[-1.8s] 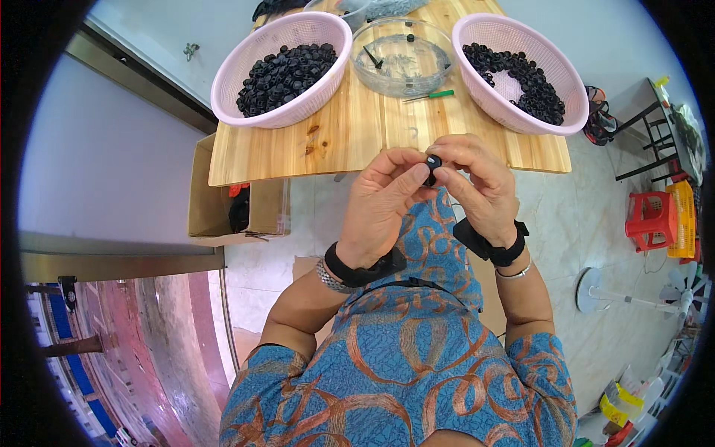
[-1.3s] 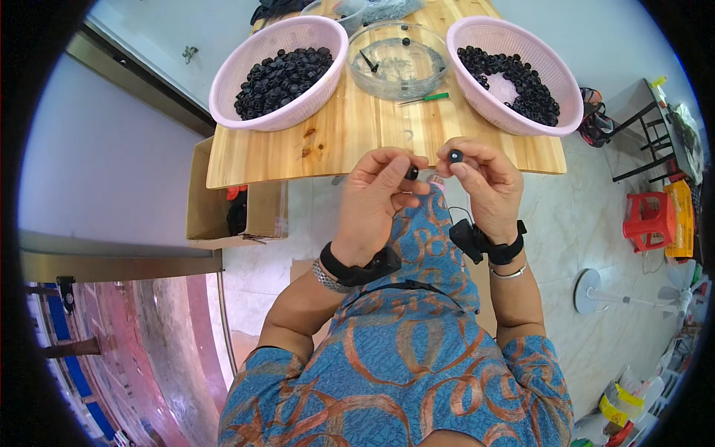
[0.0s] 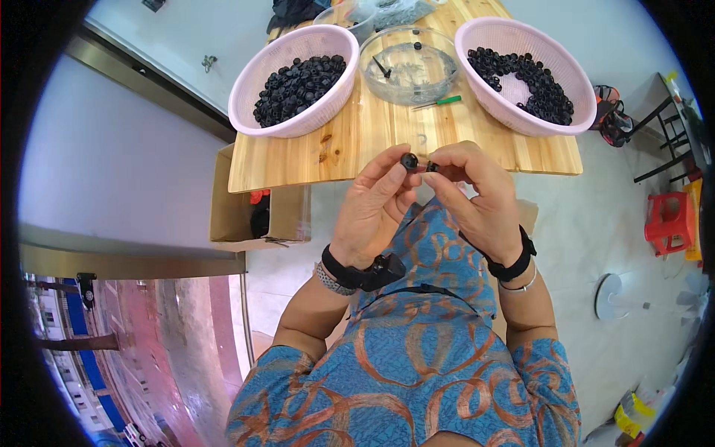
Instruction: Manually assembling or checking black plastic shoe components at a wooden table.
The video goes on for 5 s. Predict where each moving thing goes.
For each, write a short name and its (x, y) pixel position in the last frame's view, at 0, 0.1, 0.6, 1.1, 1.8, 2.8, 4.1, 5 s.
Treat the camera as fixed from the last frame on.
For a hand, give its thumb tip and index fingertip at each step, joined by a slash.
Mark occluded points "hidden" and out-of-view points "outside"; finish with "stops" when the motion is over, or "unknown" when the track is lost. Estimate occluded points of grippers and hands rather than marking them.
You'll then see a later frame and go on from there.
small black cap with metal pin: (432, 167) (434, 166) (438, 171) (435, 172) (444, 177) (452, 178) (434, 174) (453, 190)
round black plastic housing: (409, 161) (411, 161) (419, 168) (422, 168) (429, 172) (435, 173) (431, 172) (450, 190)
left hand: (394, 170)/(406, 148) (398, 171)/(408, 147) (408, 177)/(419, 155) (411, 174)/(423, 155) (419, 180)/(428, 157) (424, 180)/(435, 157) (412, 172)/(430, 161) (433, 187)/(449, 179)
right hand: (432, 181)/(438, 164) (437, 179)/(441, 163) (442, 183)/(446, 168) (445, 184)/(451, 171) (452, 191)/(459, 180) (459, 192)/(466, 182) (447, 190)/(445, 166) (463, 203)/(452, 175)

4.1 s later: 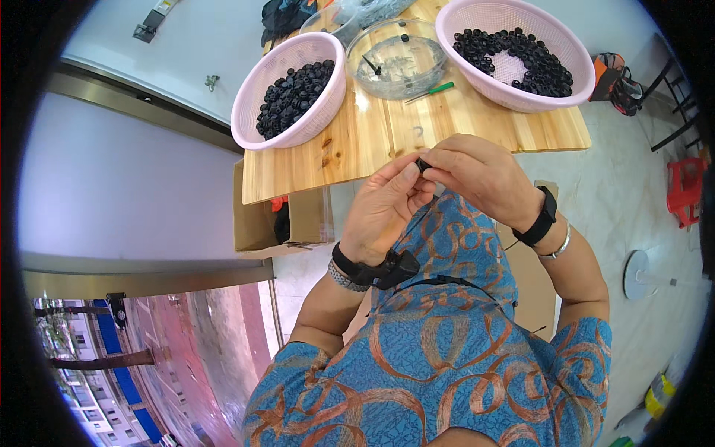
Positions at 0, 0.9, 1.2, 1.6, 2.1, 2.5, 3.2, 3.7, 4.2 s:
small black cap with metal pin: (426, 165) (445, 180) (453, 191) (457, 197) (456, 188) (336, 115) hidden hidden hidden
round black plastic housing: (422, 164) (442, 180) (450, 191) (455, 197) (455, 188) (336, 115) hidden hidden hidden
left hand: (405, 167)/(423, 153) (425, 180)/(443, 168) (435, 188)/(452, 183) (442, 189)/(460, 190) (441, 181)/(463, 183) (329, 122)/(338, 103) (323, 25)/(322, 24) (341, 35)/(337, 31) (341, 27)/(334, 27)
right hand: (439, 180)/(432, 157) (455, 192)/(440, 165) (463, 205)/(446, 180) (461, 214)/(466, 188) (458, 205)/(463, 179) (465, 184)/(466, 166) (504, 173)/(506, 145) (525, 155)/(525, 125) (510, 146)/(507, 118)

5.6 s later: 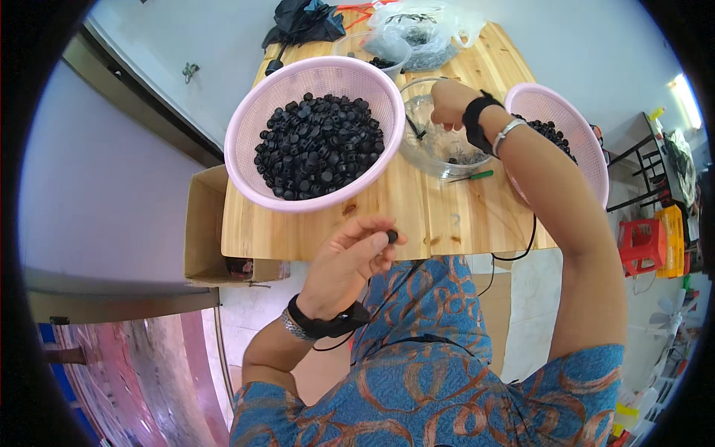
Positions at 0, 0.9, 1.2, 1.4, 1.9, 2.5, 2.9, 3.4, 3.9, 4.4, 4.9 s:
small black plastic cap: (392, 236) (430, 198) (432, 199) (432, 201) (452, 234) (446, 244) (463, 262) (467, 259) (464, 265) (458, 261) (457, 255)
small metal pin: hidden (465, 90) (471, 96) (462, 149) (475, 253) (478, 271) (474, 264) (469, 257) (465, 262) (460, 259) (457, 253)
left hand: (379, 239)/(390, 224) (419, 206)/(424, 188) (424, 208)/(427, 188) (423, 215)/(426, 190) (437, 244)/(446, 222) (439, 256)/(446, 233) (456, 272)/(462, 248) (456, 268)/(467, 250) (455, 271)/(464, 257) (450, 267)/(458, 254) (447, 261)/(453, 245)
right hand: (443, 120)/(447, 121) (472, 91)/(469, 91) (479, 102)/(472, 100) (487, 159)/(473, 150) (489, 260)/(481, 249) (494, 274)/(493, 267) (496, 277)/(498, 273) (522, 262)/(525, 238) (564, 168)/(564, 165) (544, 154)/(542, 142) (550, 138)/(543, 135)

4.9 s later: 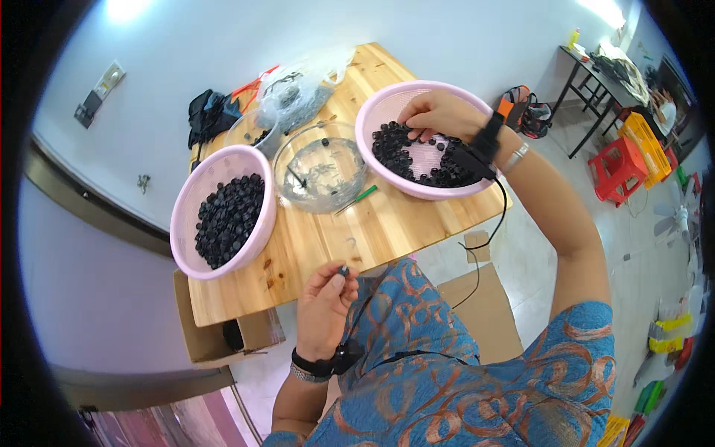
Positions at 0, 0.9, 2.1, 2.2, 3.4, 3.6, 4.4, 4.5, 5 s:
small black plastic cap: (344, 272) (351, 272) (386, 279) (387, 278) (423, 248) (421, 255) (417, 259) (413, 259) (374, 280)
small metal pin: (344, 269) (351, 271) (386, 279) (387, 278) (423, 250) (422, 256) (416, 259) (411, 258) (368, 283)
round black plastic housing: hidden (359, 284) (386, 295) (386, 295) (357, 283) stops
left hand: (336, 279)/(338, 264) (342, 284)/(347, 260) (370, 290)/(380, 274) (370, 290)/(381, 275) (346, 288)/(348, 275) (344, 290)/(345, 275) (350, 292)/(347, 272) (353, 292)/(349, 269) (347, 294)/(348, 272)
right hand: (409, 126)/(403, 128) (365, 276)/(358, 262) (390, 288)/(382, 272) (390, 288)/(382, 272) (431, 255)/(416, 234) (430, 260)/(416, 245) (426, 266)/(413, 249) (420, 266)/(409, 249) (381, 288)/(379, 271)

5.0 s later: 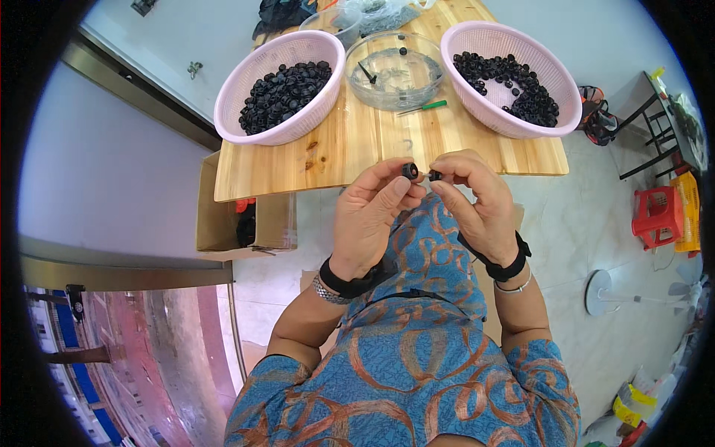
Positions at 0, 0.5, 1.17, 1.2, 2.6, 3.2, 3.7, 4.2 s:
small black plastic cap: (435, 175) (422, 180) (425, 189) (426, 189) (423, 219) (427, 228) (392, 195) (388, 179)
round black plastic housing: (410, 171) (398, 174) (410, 184) (410, 184) (420, 220) (425, 229) (392, 195) (387, 179)
left hand: (400, 183)/(407, 162) (385, 183)/(396, 162) (403, 196)/(405, 172) (404, 196)/(406, 173) (403, 217)/(421, 207) (410, 224)/(428, 221) (373, 189)/(401, 186) (367, 178)/(403, 165)
right hand: (439, 187)/(443, 167) (429, 193)/(435, 175) (435, 202)/(438, 183) (435, 202)/(438, 183) (434, 246)/(431, 211) (431, 246)/(431, 219) (406, 211)/(421, 183) (386, 197)/(400, 179)

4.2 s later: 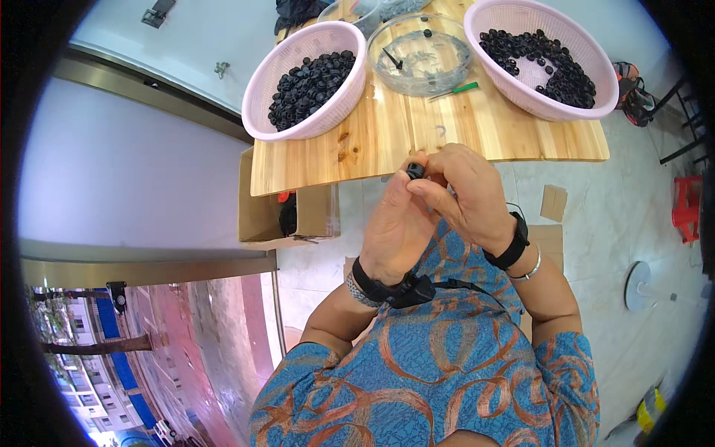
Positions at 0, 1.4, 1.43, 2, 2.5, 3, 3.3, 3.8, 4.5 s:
small black plastic cap: (416, 171) (437, 184) (436, 183) (434, 189) (410, 163) (297, 105) hidden hidden hidden
round black plastic housing: (414, 171) (434, 184) (434, 183) (432, 189) (410, 163) (297, 105) hidden hidden hidden
left hand: (393, 171)/(431, 155) (412, 191)/(426, 169) (412, 191)/(426, 169) (412, 193)/(425, 173) (404, 173)/(407, 153) (286, 109)/(293, 96) (265, 75)/(269, 61) (343, 18)/(345, 18) (352, 34)/(351, 23)
right hand: (414, 190)/(428, 170) (432, 204)/(455, 182) (432, 203)/(455, 183) (429, 204)/(451, 194) (433, 180)/(442, 189) (452, 186)/(463, 191) (457, 181)/(468, 183) (468, 186)/(481, 182) (475, 179)/(486, 171)

